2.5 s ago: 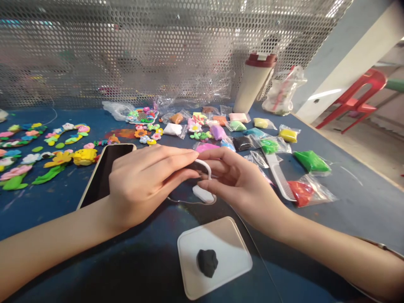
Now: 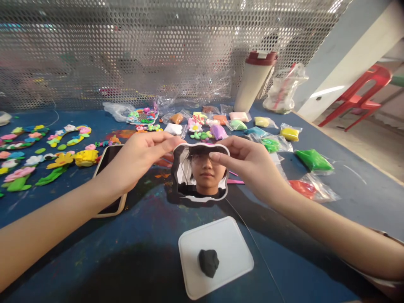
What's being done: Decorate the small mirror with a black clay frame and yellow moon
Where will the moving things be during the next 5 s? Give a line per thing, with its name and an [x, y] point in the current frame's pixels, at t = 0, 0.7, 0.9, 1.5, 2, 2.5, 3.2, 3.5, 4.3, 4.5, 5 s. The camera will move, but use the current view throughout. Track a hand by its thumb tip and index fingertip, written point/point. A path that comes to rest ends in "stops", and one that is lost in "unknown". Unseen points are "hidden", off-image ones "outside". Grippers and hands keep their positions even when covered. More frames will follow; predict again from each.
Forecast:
small wavy-edged mirror: [200, 173] [198, 176] [199, 180] [189, 179] [189, 178] [189, 181] [188, 186] [191, 188] [192, 186] [191, 188] [189, 188]
piece of black clay: [208, 262] [208, 262] [208, 262] [208, 262] [207, 207] [207, 159] [176, 169] [198, 170] [200, 166] [203, 164] [188, 164]
left hand: [186, 143]/[187, 149] [181, 138]/[184, 150] [185, 149]/[184, 156] [188, 164]/[188, 157] [188, 163]/[188, 156] [190, 164]/[189, 157] [191, 174]/[196, 155] [192, 170]/[200, 158] [190, 161]/[197, 163] [192, 164]/[193, 161] [189, 169]/[195, 162]
right hand: [210, 156]/[214, 157] [210, 158]/[213, 159] [208, 160]/[212, 161] [193, 272]/[196, 230] [196, 200]/[198, 199] [206, 156]/[200, 170] [184, 164]/[184, 167] [194, 167]/[198, 172] [200, 171]/[203, 169] [201, 167]/[205, 162] [206, 167]/[197, 165]

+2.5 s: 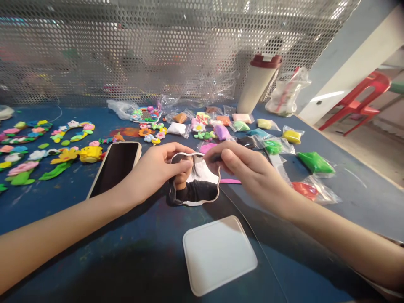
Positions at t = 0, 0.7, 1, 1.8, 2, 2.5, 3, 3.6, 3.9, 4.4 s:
small wavy-edged mirror: [195, 179] [196, 183] [198, 186] [199, 184] [198, 186] [195, 186] [191, 190] [189, 186] [188, 193] [184, 196]
piece of black clay: [215, 157] [183, 166] [206, 168] [208, 164] [210, 162] [195, 162] [201, 164] [203, 162] [205, 164] [201, 164]
left hand: [196, 162]/[195, 156] [198, 171]/[203, 153] [200, 168]/[207, 156] [198, 159]/[204, 161] [200, 162]/[200, 160] [195, 167]/[200, 161] [201, 163]/[202, 164] [196, 158]/[197, 163] [204, 163]/[196, 172] [203, 164]/[193, 175]
right hand: [215, 154]/[208, 168] [192, 162]/[193, 165] [201, 165]/[206, 169] [207, 169]/[210, 167] [207, 165]/[212, 161] [212, 166]/[203, 163] [206, 165]/[204, 163] [208, 165]/[206, 161] [201, 170]/[202, 161] [207, 168]/[200, 165]

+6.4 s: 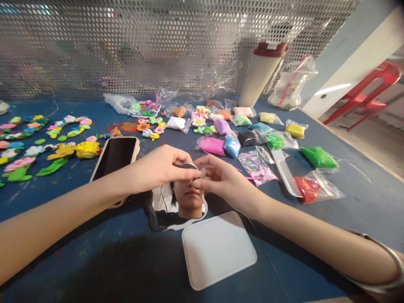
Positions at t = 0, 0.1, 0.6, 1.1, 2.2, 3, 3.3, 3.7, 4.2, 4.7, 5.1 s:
piece of black clay: [189, 168] [190, 168] [197, 182] [197, 179] [200, 187] [199, 187] [200, 183] [200, 187] stops
left hand: [202, 175]/[193, 178] [203, 174]/[193, 178] [202, 175]/[193, 178] [202, 163]/[193, 169] [204, 163]/[195, 175] [204, 173]/[196, 177] [202, 172]/[194, 176] stops
right hand: [191, 181]/[194, 170] [191, 183]/[193, 171] [191, 200]/[193, 170] [202, 175]/[192, 166] [193, 175]/[188, 178] [191, 203]/[183, 181] [188, 193]/[182, 181] [187, 208]/[181, 182] [192, 217]/[184, 189] [195, 221]/[186, 191] [197, 211]/[183, 191]

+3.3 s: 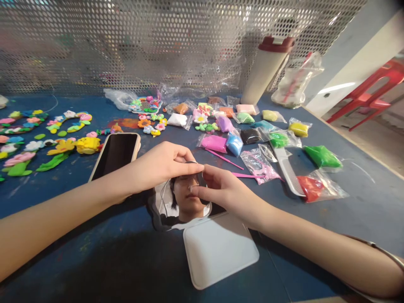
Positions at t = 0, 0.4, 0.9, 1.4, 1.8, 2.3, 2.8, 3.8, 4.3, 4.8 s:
small wavy-edged mirror: [181, 198] [180, 197] [180, 198] [180, 197] [180, 196] [179, 197] [181, 194] [180, 180] [189, 175] [188, 173]
piece of black clay: [201, 180] [202, 184] [202, 187] [203, 188] [203, 186] [203, 189] [203, 187] [200, 166] [203, 157] [203, 153]
left hand: [204, 169]/[196, 173] [204, 168]/[196, 174] [203, 168]/[194, 173] [203, 168]/[195, 173] [204, 166]/[195, 172] [203, 162]/[192, 171] [203, 159]/[191, 167] [193, 141]/[182, 155] [200, 160]/[195, 159] [199, 157]/[190, 157]
right hand: [189, 190]/[183, 178] [189, 206]/[182, 179] [194, 214]/[185, 186] [197, 219]/[187, 189] [199, 208]/[185, 188] [202, 189]/[183, 186] [205, 199]/[184, 174] [205, 177]/[194, 166] [214, 164]/[207, 159] [212, 166]/[208, 157]

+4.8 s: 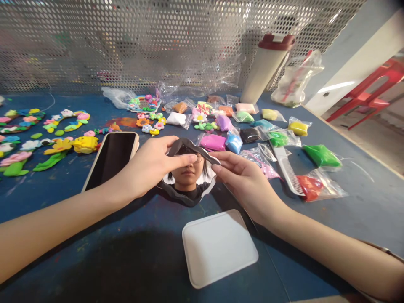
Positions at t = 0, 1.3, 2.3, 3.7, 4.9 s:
small wavy-edged mirror: [187, 173] [187, 172] [188, 172] [188, 168] [192, 165]
piece of black clay: [202, 152] [203, 153] [205, 156] [207, 152] [217, 160]
left hand: [198, 157]/[189, 156] [197, 153]/[192, 150] [198, 155]/[191, 155] [194, 148]/[192, 152] [197, 156]/[197, 146]
right hand: [211, 166]/[207, 156] [210, 176]/[206, 152] [209, 174]/[207, 157] [212, 165]/[211, 160] [203, 181]/[198, 169]

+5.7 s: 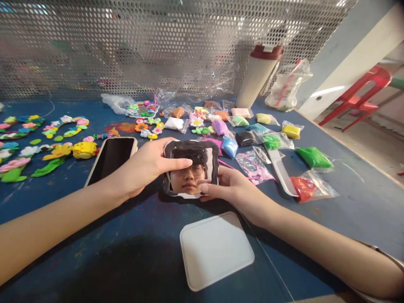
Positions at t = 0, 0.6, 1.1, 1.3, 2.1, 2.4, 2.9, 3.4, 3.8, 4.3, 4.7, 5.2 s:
right hand: [198, 186]/[194, 179] [202, 179]/[190, 180] [207, 167]/[197, 181] [209, 162]/[204, 185] [204, 183]/[196, 183] [202, 188]/[191, 181] [202, 188]/[194, 183] [200, 195]/[194, 185] [201, 186]/[195, 180] [198, 201]/[192, 180] [197, 207]/[191, 175] [203, 199]/[195, 196]

